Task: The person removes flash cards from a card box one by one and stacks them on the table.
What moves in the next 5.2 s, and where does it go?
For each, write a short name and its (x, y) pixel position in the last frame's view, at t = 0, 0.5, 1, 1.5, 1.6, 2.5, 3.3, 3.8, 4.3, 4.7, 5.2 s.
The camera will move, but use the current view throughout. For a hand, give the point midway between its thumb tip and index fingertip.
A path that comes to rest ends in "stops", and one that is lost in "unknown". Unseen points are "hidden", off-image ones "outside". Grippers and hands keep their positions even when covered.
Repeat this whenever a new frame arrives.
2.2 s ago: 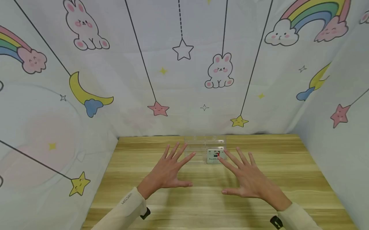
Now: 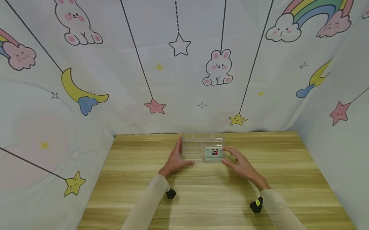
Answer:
pale green "husband" flash card: (214, 154) (214, 154) (213, 153) (213, 154) (213, 154) (214, 152) (221, 158) (223, 171) (225, 176) stops
right hand: (219, 153) (218, 153) (217, 153) (216, 153) (216, 153) (214, 152) (220, 156) (222, 167) (222, 172) stops

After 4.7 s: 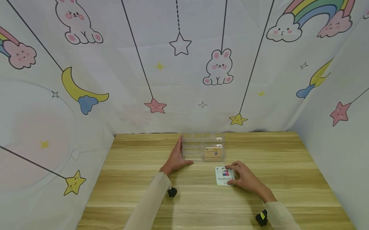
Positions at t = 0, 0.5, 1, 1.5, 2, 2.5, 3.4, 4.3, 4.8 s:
right hand: (222, 173) (223, 174) (223, 166) (218, 156) (218, 155) (218, 155) (217, 154) (213, 156) (214, 152)

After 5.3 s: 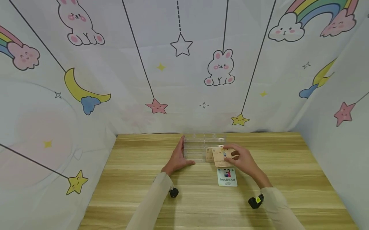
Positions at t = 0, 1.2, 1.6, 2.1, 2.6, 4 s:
orange flash card with child in blue: (223, 157) (226, 173) (226, 174) stops
right hand: (219, 152) (224, 166) (224, 167) (224, 168) stops

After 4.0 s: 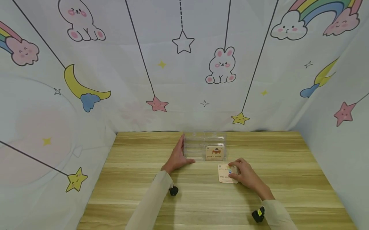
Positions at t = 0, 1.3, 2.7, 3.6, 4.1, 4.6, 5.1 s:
orange flash card with desk picture: (215, 153) (215, 153) (215, 153) (220, 153) (225, 159) (228, 169) (228, 172)
right hand: (225, 169) (219, 154) (214, 156) (217, 151) (223, 156) (225, 164) (225, 166)

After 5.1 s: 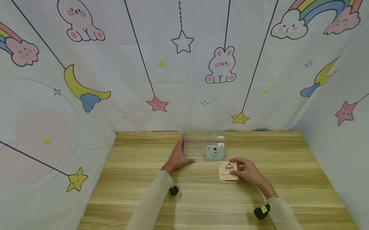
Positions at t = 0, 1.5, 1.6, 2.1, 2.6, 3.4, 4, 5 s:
right hand: (225, 165) (225, 169) (225, 169) (225, 169) (224, 164) (219, 152) (219, 153) (215, 155)

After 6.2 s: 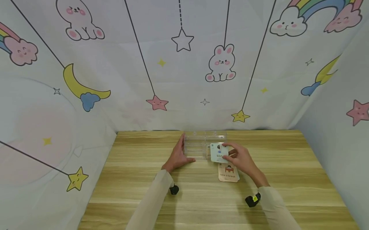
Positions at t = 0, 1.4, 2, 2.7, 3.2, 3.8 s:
pale blue "son" flash card: (220, 153) (228, 170) stops
right hand: (219, 150) (227, 165) (227, 167) stops

